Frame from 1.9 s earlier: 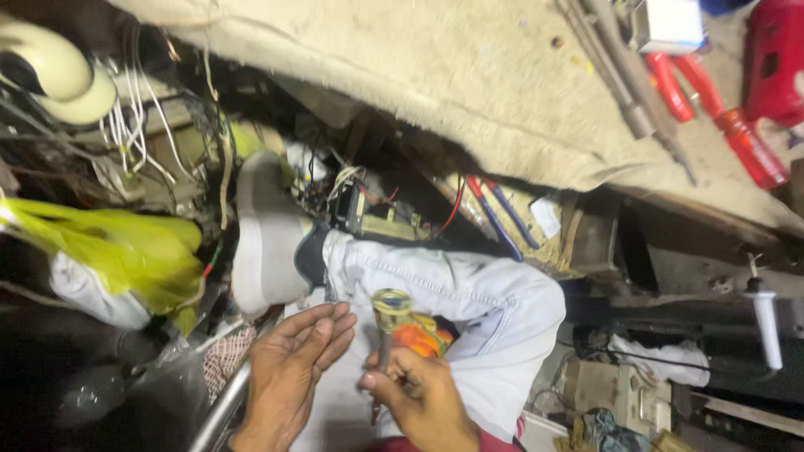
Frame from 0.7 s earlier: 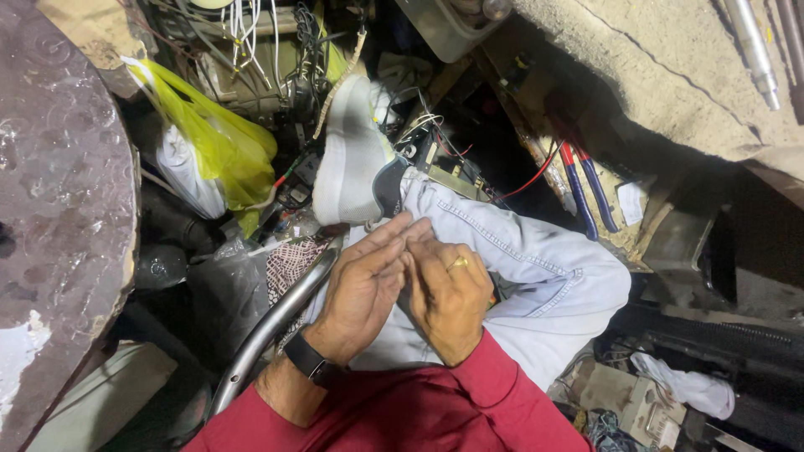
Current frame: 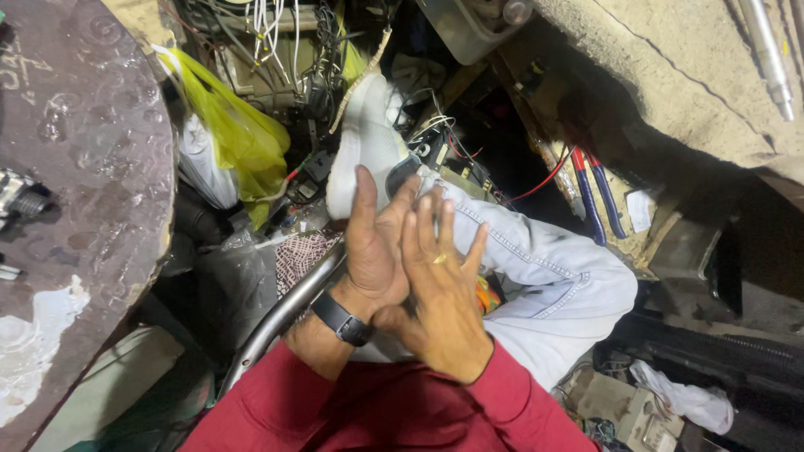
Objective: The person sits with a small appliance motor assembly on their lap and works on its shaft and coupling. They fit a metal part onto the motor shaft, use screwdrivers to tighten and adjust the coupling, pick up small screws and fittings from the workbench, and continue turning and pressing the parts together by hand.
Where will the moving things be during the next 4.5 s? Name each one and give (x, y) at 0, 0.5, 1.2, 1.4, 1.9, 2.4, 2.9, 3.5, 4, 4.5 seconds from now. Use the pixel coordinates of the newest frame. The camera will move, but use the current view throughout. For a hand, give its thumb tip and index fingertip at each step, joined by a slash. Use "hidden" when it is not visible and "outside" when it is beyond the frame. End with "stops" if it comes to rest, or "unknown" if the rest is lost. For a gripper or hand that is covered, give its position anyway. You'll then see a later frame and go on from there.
left hand: (341, 177)/(415, 175) (357, 182)/(421, 186) (396, 154)/(436, 138) (413, 151)/(445, 134) outside outside outside outside outside outside
right hand: (371, 332)/(407, 228) (384, 350)/(401, 230) (417, 233)/(438, 191) (445, 188)/(471, 157) (514, 162)/(561, 104) outside outside outside outside outside

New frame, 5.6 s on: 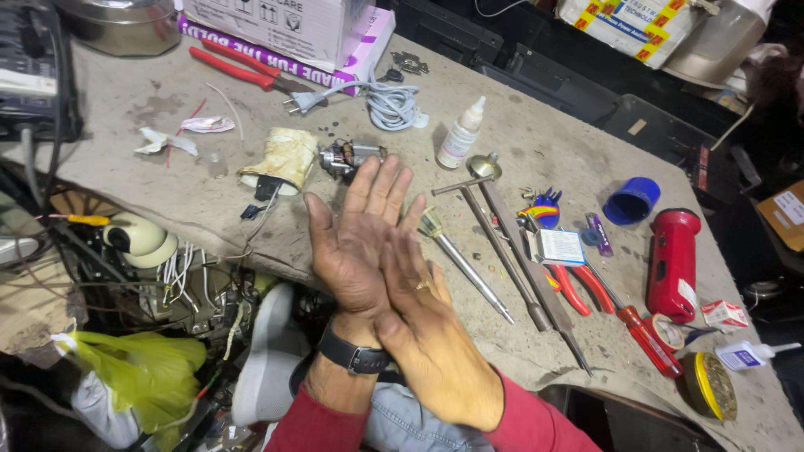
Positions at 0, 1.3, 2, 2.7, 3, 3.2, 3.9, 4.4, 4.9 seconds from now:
small roll of dark putty: hidden hidden hidden hidden (416, 317) (436, 334) hidden hidden hidden
left hand: (309, 199)/(384, 155) (316, 361)/(359, 195) (298, 304)/(395, 218) (351, 246)/(432, 195) (378, 256)/(430, 217) (406, 277)/(439, 236) (358, 326)/(478, 263) (407, 403)/(425, 233) (327, 343)/(410, 226)
right hand: (388, 310)/(384, 251) (358, 343)/(453, 204) (300, 309)/(380, 244) (334, 336)/(406, 226) (514, 339)/(519, 207) (459, 346)/(495, 251) (340, 324)/(467, 277) (456, 389)/(543, 239) (343, 350)/(415, 225)

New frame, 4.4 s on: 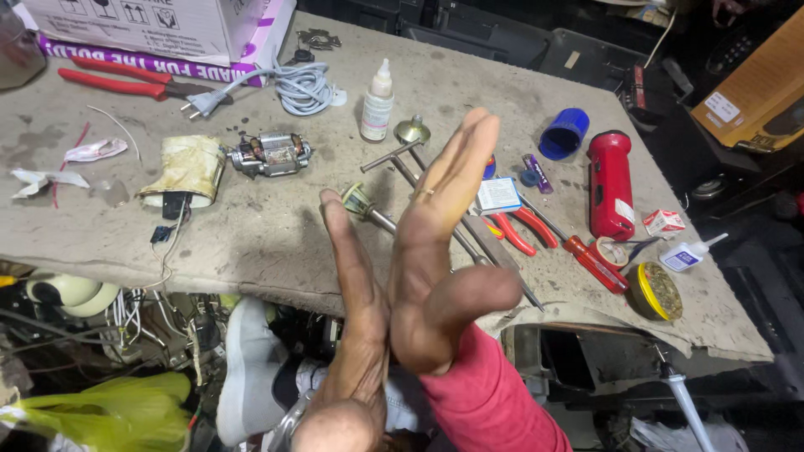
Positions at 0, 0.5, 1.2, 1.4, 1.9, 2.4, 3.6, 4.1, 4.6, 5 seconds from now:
metal shaft with plastic coupling: (382, 221) (382, 221) (382, 221) (382, 221) (382, 221) (382, 221) (401, 230) (406, 224) (405, 224) (399, 231)
small roll of dark putty: hidden hidden hidden (349, 281) (361, 276) (415, 171) (411, 195) (404, 204) (396, 207) (400, 201)
left hand: (288, 374)/(324, 205) (230, 337)/(322, 203) (249, 285)/(351, 226) (253, 262)/(356, 196) (261, 268)/(358, 200) (349, 209)/(345, 201) (373, 223)/(378, 202) (372, 224)/(375, 211) (377, 219)/(381, 196) (379, 210)/(378, 194)
right hand: (347, 349)/(416, 183) (241, 340)/(309, 200) (219, 259)/(316, 140) (350, 245)/(381, 146) (381, 286)/(379, 271) (429, 176)/(421, 162) (428, 195)/(419, 185) (416, 211)/(411, 199) (407, 213)/(404, 202) (411, 204)/(403, 192)

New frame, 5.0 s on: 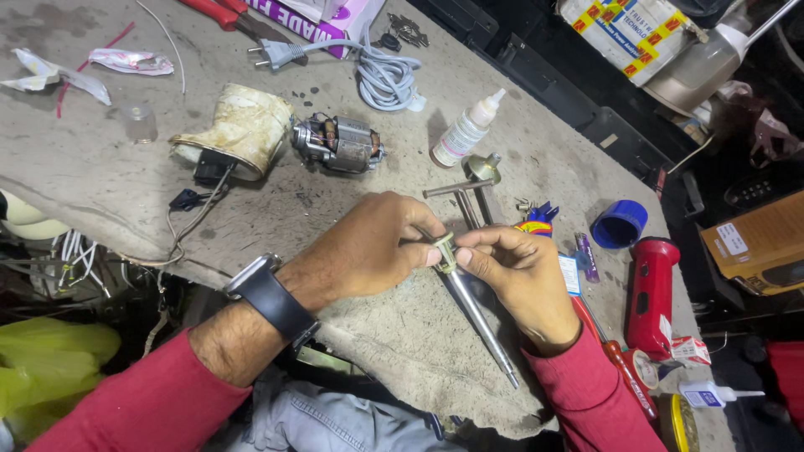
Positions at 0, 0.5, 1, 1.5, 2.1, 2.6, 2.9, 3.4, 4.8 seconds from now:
metal shaft with plastic coupling: (472, 309) (492, 323) (499, 337) (517, 341) (505, 332) (513, 340) (509, 337) (480, 336) (461, 317)
small pink screwdriver: hidden hidden hidden hidden hidden hidden (541, 280) (547, 266) (484, 328)
small white and blue box: (569, 275) (569, 275) (569, 275) (569, 275) (569, 275) (559, 277) (597, 256) (621, 267) (621, 267)
small orange-handled pliers: (578, 327) (578, 327) (578, 327) (578, 327) (578, 327) (579, 317) (579, 312) hidden (604, 297)
left hand: (434, 258)/(435, 236) (433, 267)/(436, 238) (433, 283)/(466, 249) (429, 291)/(456, 260) (421, 298)/(436, 265) (419, 316)/(451, 273) (423, 319)/(452, 276) (424, 310)/(452, 271) (421, 309)/(447, 268)
right hand: (464, 258)/(458, 241) (464, 257)/(457, 239) (472, 270)/(477, 209) (608, 247)/(614, 219) (641, 340)/(644, 327) (544, 296)/(544, 262) (565, 268)/(571, 245) (565, 275)/(574, 267) (484, 333)/(492, 322)

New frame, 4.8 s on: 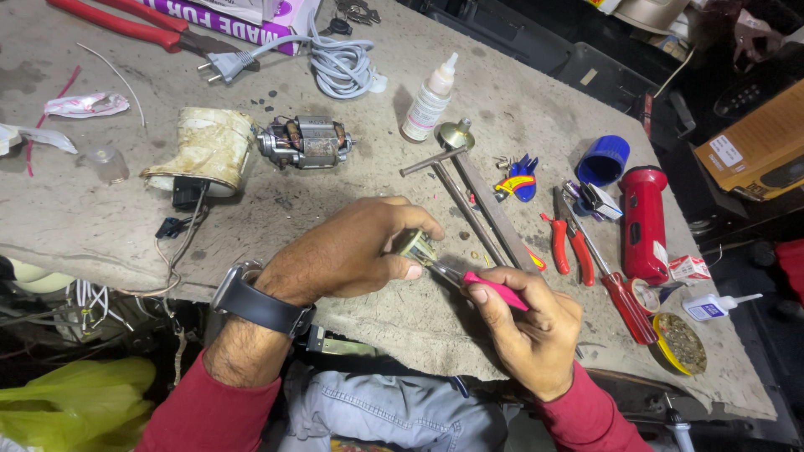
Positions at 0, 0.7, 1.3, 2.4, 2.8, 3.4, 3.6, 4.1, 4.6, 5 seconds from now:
metal shaft with plastic coupling: (447, 276) (449, 278) (447, 276) (454, 281) (458, 279) (474, 281) stops
small pink screwdriver: (480, 284) (480, 286) (473, 286) (482, 286) (500, 268) (514, 243) (536, 255) (495, 306) stops
left hand: (419, 279)/(436, 236) (418, 280)/(436, 238) (418, 280)/(437, 238) (415, 277)/(424, 225) (415, 274)/(429, 226) (433, 268)/(439, 217) (439, 245)/(442, 216) (435, 244)/(439, 218) stops
right hand: (481, 289)/(487, 277) (477, 291)/(488, 282) (471, 292)/(485, 286) (482, 291)/(494, 284) (508, 272)/(509, 264) (538, 237)/(528, 235) (562, 260)/(549, 245) (501, 312)/(509, 297) (498, 304)/(503, 291) (500, 305)/(505, 293)

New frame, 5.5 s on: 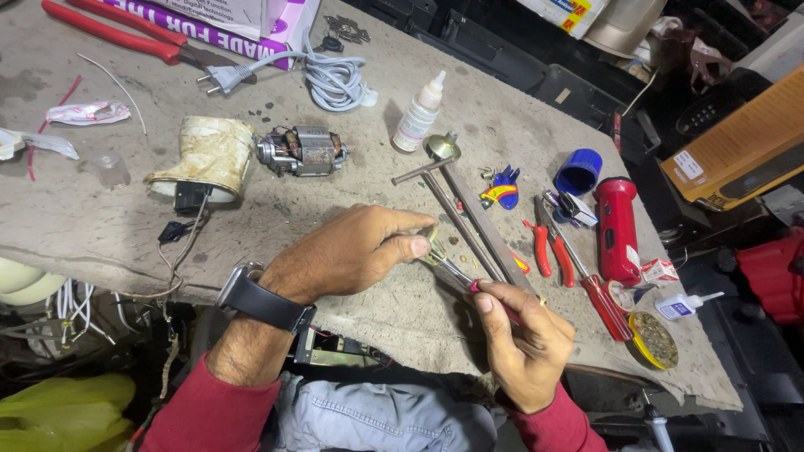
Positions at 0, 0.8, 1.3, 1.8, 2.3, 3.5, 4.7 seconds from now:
metal shaft with plastic coupling: (461, 279) (464, 280) (464, 280) (467, 285) (462, 286) (453, 283) (452, 259)
small pink screwdriver: (477, 289) (477, 275) (483, 283) (535, 273) (493, 254) (530, 321) (510, 303)
left hand: (424, 248)/(431, 224) (426, 248)/(432, 224) (424, 249)/(434, 223) (414, 259)/(445, 223) (411, 265)/(433, 234) (401, 265)/(423, 226) (409, 221)/(413, 187)
right hand: (486, 299)/(489, 285) (489, 284)/(490, 274) (492, 292)/(497, 282) (539, 284)/(544, 265) (496, 279)/(496, 256) (510, 346)/(513, 322) (492, 327)/(497, 313)

